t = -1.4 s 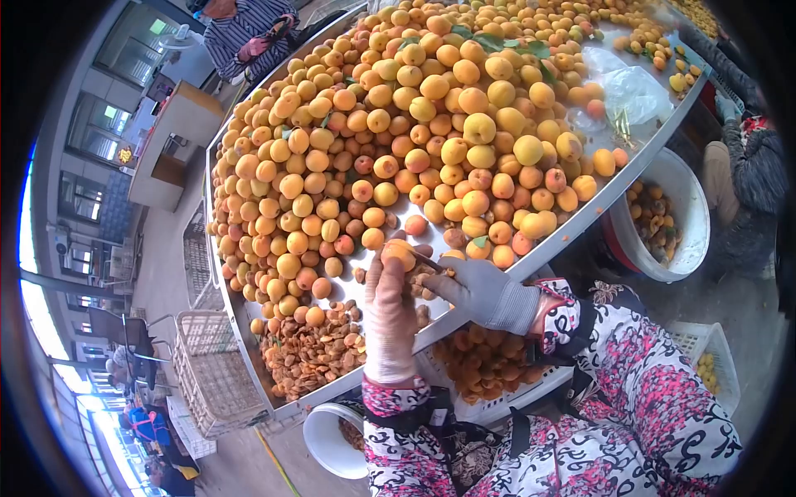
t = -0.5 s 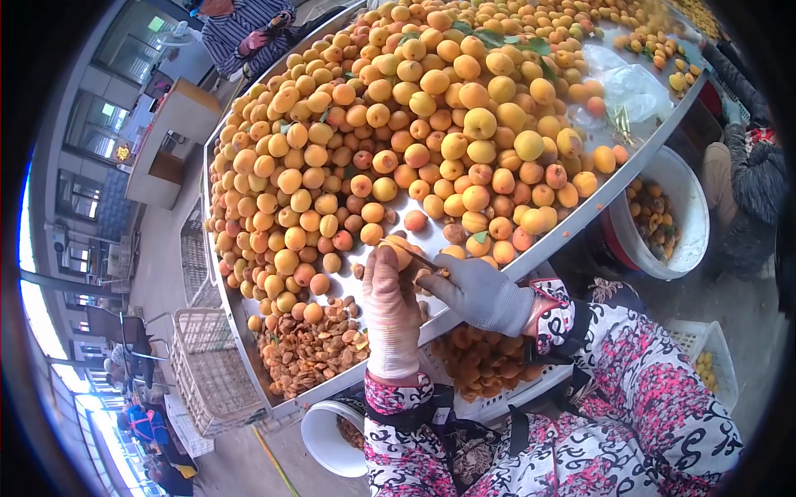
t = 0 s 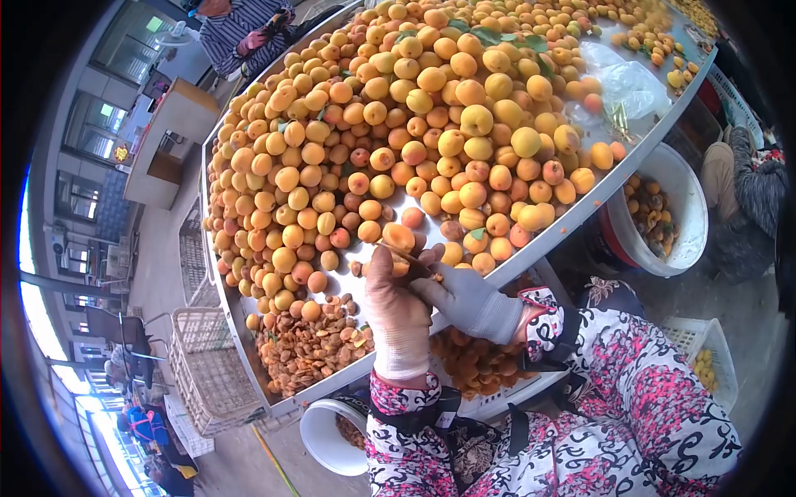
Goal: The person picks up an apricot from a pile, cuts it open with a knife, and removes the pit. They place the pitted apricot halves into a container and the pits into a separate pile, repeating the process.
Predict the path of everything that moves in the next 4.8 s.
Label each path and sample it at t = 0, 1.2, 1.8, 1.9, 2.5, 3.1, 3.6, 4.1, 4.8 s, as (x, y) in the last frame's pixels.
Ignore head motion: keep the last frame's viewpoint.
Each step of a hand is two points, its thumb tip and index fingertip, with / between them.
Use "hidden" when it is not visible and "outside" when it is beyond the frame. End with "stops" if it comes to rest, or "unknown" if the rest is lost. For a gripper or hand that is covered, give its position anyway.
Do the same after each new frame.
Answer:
curved knife with red handle: (425, 270) (501, 170) (509, 171) (509, 155) (437, 202) (448, 194) (442, 207) (438, 223) (436, 280)
orange apricot: (397, 250) (444, 293) (462, 284) (460, 284) (410, 255) hidden hidden hidden hidden
yellow-orange apricot: hidden (388, 249) (388, 249) (388, 249) (388, 249) (398, 246) (408, 244) (408, 262) (397, 266)
left hand: (377, 251)/(400, 235) (416, 269)/(453, 271) (441, 259)/(468, 262) (437, 250)/(470, 263) (396, 237)/(415, 235) (397, 265)/(387, 236) (414, 257)/(395, 224) (419, 279)/(401, 238) (376, 272)/(411, 252)
right hand: (416, 289)/(421, 272) (463, 198)/(464, 216) (460, 186)/(456, 206) (475, 171)/(468, 202) (411, 219)/(422, 219) (433, 215)/(440, 218) (426, 227)/(437, 224) (431, 242)/(431, 251) (427, 298)/(429, 282)

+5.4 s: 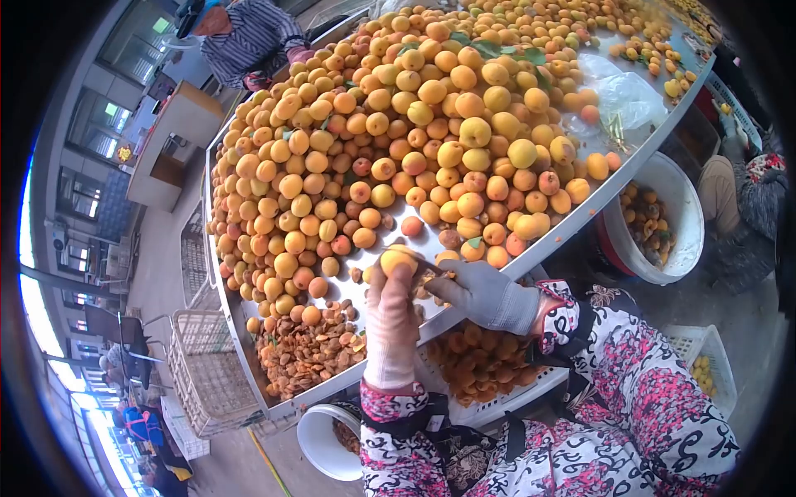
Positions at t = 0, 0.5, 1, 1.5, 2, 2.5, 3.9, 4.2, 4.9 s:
curved knife with red handle: (435, 267) (433, 276) (428, 280) (453, 215) (449, 252) (469, 218) (503, 201) (505, 153) (497, 149)
yellow-orange apricot: (398, 261) (404, 265) (406, 265) (428, 272) (424, 272) (421, 273) (455, 283) (457, 287) (444, 288)
left hand: (389, 265)/(397, 249) (388, 261)/(403, 250) (384, 262)/(408, 256) (422, 269)/(413, 252) (439, 253)/(441, 241) (399, 254)/(436, 247) (440, 253)/(468, 255) (436, 261)/(470, 273) (432, 258)/(458, 268)
right hand: (429, 285)/(424, 268) (425, 293)/(424, 271) (419, 295)/(415, 281) (432, 243)/(437, 236) (434, 252)/(442, 248) (439, 241)/(442, 244) (439, 222)/(458, 156) (475, 157)/(487, 204) (470, 155)/(482, 203)

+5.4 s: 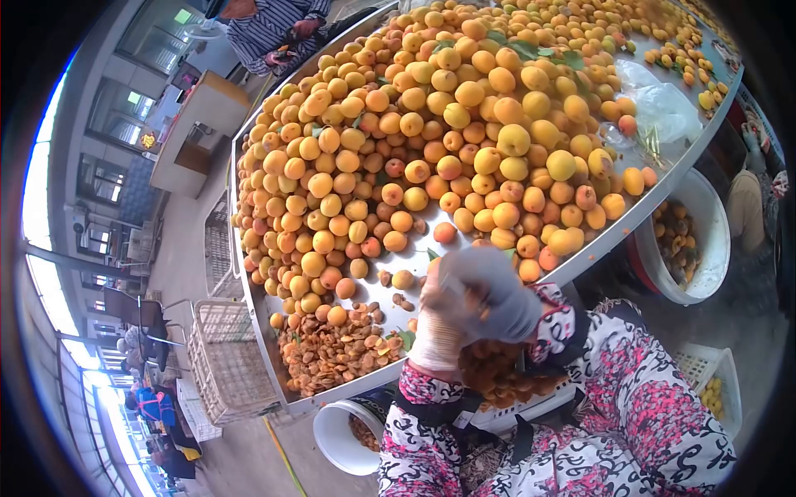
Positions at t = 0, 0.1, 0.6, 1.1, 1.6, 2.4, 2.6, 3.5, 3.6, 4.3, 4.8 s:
curved knife with red handle: (466, 299) (476, 251) (441, 300) (474, 276) (471, 257) (496, 248) (491, 254) (477, 258) (475, 258) (482, 243) (466, 261)
yellow-orange apricot: (452, 288) (448, 285) (423, 292) (399, 298) hidden hidden hidden hidden hidden hidden hidden
red-blushed apricot: (345, 288) (345, 288) (345, 288) (345, 288) (345, 288) (345, 288) (345, 288) hidden hidden (447, 273) (414, 282)
handful of brown apricot pits: (436, 294) (436, 294) (436, 294) (436, 294) (436, 294) (435, 300) (430, 306) (362, 331) stops
left hand: (447, 275)/(454, 258) (432, 255)/(453, 255) (430, 261)/(447, 268) (376, 277)/(405, 272) (456, 346)/(472, 336) (467, 302)/(456, 271) (456, 314)/(453, 292) (337, 268)/(312, 280) (340, 271)/(315, 282) (465, 297)/(429, 249) (393, 284)/(426, 259)
right hand: (426, 306)/(459, 299) (435, 258)/(464, 257) (449, 306)/(452, 283) (450, 285)/(458, 272) (447, 270)/(449, 252) (475, 257)/(485, 241) (470, 264)/(480, 246) (461, 272)/(479, 250) (463, 270)/(478, 250) (460, 270)/(460, 268) (458, 277)/(462, 268)

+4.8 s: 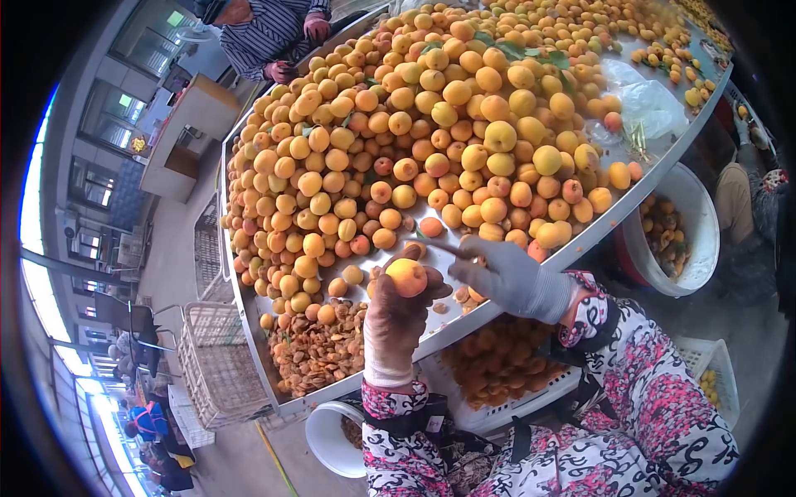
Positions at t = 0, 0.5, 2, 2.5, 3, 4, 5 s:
curved knife with red handle: (458, 252) (463, 248) (443, 264) (446, 259) (446, 263) (449, 273) (534, 180)
red-blushed apricot: (405, 277) (405, 274) (401, 261) (412, 255) (418, 252) (417, 279) (481, 300)
left hand: (384, 277)/(417, 253) (367, 271)/(411, 250) (372, 265)/(400, 238) (407, 259)/(410, 237) (406, 259)/(410, 236) (410, 287)/(421, 247) (461, 274)/(486, 270)
right hand: (450, 268)/(453, 261) (451, 279)/(448, 265) (439, 282)/(443, 270) (443, 277)/(444, 264) (442, 282)/(443, 261) (443, 287)/(447, 287) (499, 195)/(498, 206)

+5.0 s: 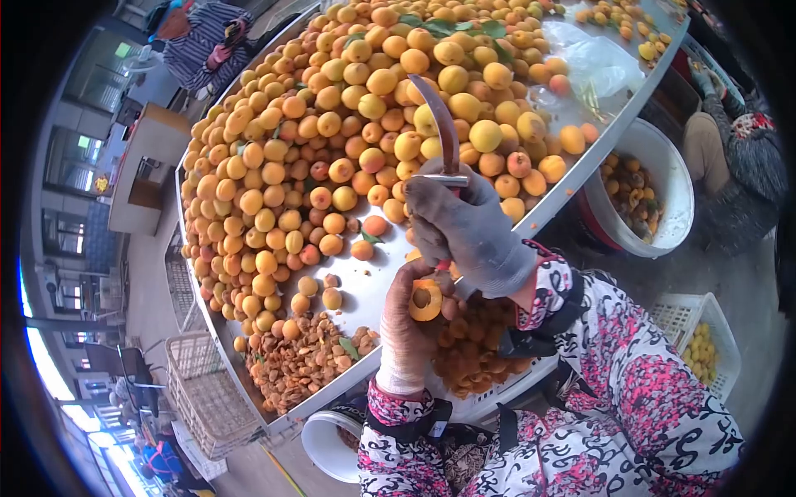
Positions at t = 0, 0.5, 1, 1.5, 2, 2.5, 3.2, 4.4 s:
curved knife with red handle: (450, 164) (447, 147) (402, 231) (376, 302) (415, 213) (398, 229) (419, 179) (392, 289)
red-blushed apricot: (424, 299) (429, 295) (395, 281) (417, 312) (441, 348) hidden hidden hidden
yellow apricot with red patch: hidden hidden hidden hidden hidden hidden (412, 237) (343, 295)
left hand: (399, 275)/(429, 266) (416, 269)/(436, 266) (370, 253)/(388, 237) (350, 272)/(362, 255) (445, 333)/(453, 312) (413, 276)/(396, 241) (422, 256)/(399, 225) (340, 309)/(350, 270)
right hand: (409, 189)/(413, 200) (414, 166)/(409, 192) (359, 259)/(372, 245) (388, 306)/(385, 287) (437, 213)/(429, 203) (396, 240)/(397, 226) (411, 206)/(422, 197) (391, 313)/(402, 305)

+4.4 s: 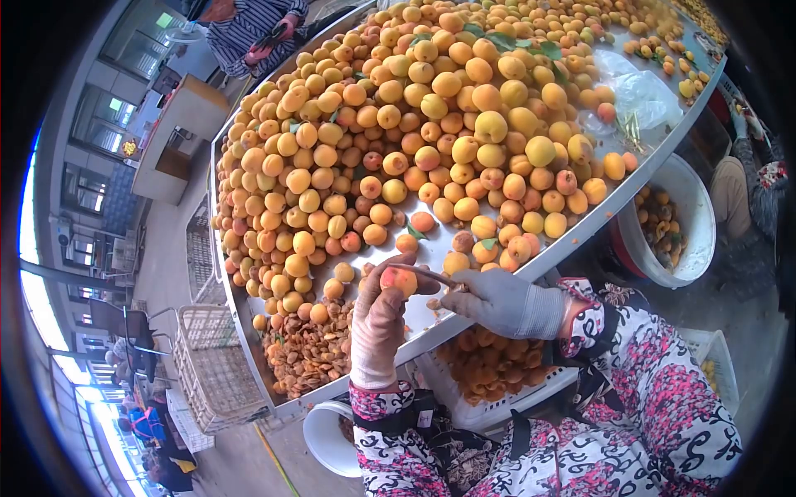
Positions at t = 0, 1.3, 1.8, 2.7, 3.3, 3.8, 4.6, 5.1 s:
curved knife with red handle: (445, 281) (447, 278) (439, 286) (437, 286) (445, 267) (436, 273) (452, 223) (458, 275)
yellow apricot with red patch: (398, 281) (411, 255) (402, 270) (407, 273) (410, 249) (411, 259) (442, 272) (427, 283)
left hand: (397, 292)/(405, 258) (390, 260)/(417, 242) (385, 254)/(397, 245) (377, 256)/(395, 240) (389, 254)/(416, 240) (393, 250)/(416, 243) (421, 278)/(445, 253) (409, 279)/(436, 256)
right hand: (445, 303)/(451, 298) (438, 294)/(445, 285) (432, 302)/(445, 297) (432, 305)/(442, 299) (439, 284)/(449, 277) (428, 292)/(431, 286) (444, 258)/(449, 239) (459, 312)/(450, 290)

